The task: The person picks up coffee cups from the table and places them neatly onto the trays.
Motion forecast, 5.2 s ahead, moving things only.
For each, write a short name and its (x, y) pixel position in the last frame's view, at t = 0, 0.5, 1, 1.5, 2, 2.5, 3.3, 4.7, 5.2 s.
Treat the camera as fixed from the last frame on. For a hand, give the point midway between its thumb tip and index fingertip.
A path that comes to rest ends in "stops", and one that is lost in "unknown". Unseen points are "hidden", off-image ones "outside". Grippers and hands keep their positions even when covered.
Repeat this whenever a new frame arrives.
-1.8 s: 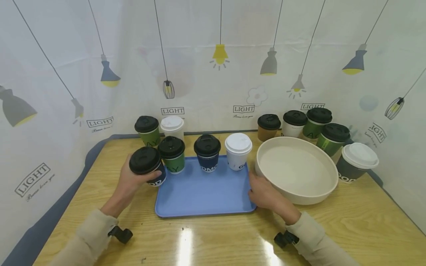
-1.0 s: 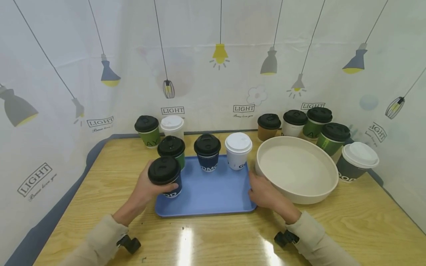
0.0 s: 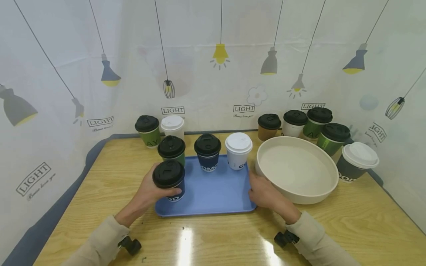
green coffee cup with black lid: (148, 132) (148, 132) (148, 132) (148, 132) (148, 132) (148, 132) (149, 131) (146, 139) (143, 148)
left hand: (178, 174) (177, 174) (176, 175) (160, 166) (141, 150) (143, 136) (148, 128) (152, 135) (150, 143)

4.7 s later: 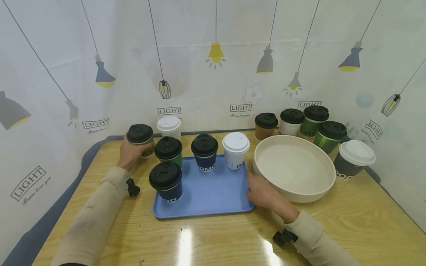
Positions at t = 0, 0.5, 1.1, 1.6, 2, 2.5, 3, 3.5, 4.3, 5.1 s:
green coffee cup with black lid: (142, 140) (139, 149) (137, 160) (135, 166) (129, 166) (136, 182) (176, 196) (207, 184) (206, 179) (206, 178)
left hand: (148, 136) (147, 144) (149, 156) (148, 164) (142, 165) (150, 182) (186, 195) (215, 178) (213, 173) (212, 174)

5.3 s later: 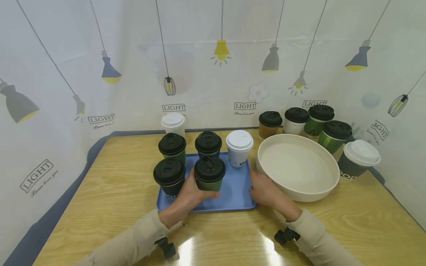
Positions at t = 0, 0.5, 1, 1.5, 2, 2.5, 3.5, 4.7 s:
white coffee cup with white lid: (174, 124) (174, 124) (174, 124) (174, 124) (174, 124) (174, 124) (172, 125) (155, 136)
left hand: (214, 175) (207, 187) (196, 201) (152, 160) (155, 135) (164, 127) (173, 127) (162, 130)

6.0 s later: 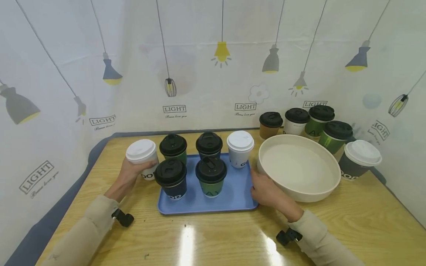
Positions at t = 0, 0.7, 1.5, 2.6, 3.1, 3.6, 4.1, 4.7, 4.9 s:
white coffee cup with white lid: (144, 158) (134, 173) (171, 212) (242, 192) (247, 189) (247, 182) (245, 179) stops
left hand: (155, 152) (149, 170) (178, 212) (246, 187) (249, 182) (249, 176) (247, 174) (244, 175) (242, 179)

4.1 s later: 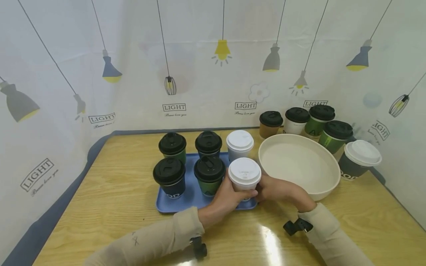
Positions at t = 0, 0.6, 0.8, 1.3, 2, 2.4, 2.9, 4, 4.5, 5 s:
blue rectangular tray: (207, 184) (207, 184) (207, 184) (207, 184) (207, 184) (207, 184) (207, 184) (205, 184) (201, 181) (198, 179)
left hand: (247, 174) (244, 174) (241, 179) (236, 194) (185, 146) (147, 136) (161, 163) (169, 177) (164, 172) (161, 171)

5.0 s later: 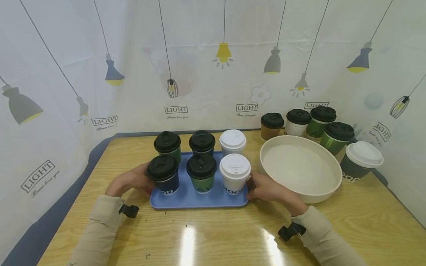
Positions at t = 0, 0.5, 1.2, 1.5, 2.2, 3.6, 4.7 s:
blue rectangular tray: (200, 180) (196, 178) (183, 172) (176, 168) (164, 161) (155, 157) (154, 157)
left hand: (163, 172) (159, 174) (145, 174) (138, 172) (125, 169) (117, 164) (183, 164)
right hand: (243, 183) (239, 181) (226, 174) (220, 170) (207, 164) (197, 161) (224, 155)

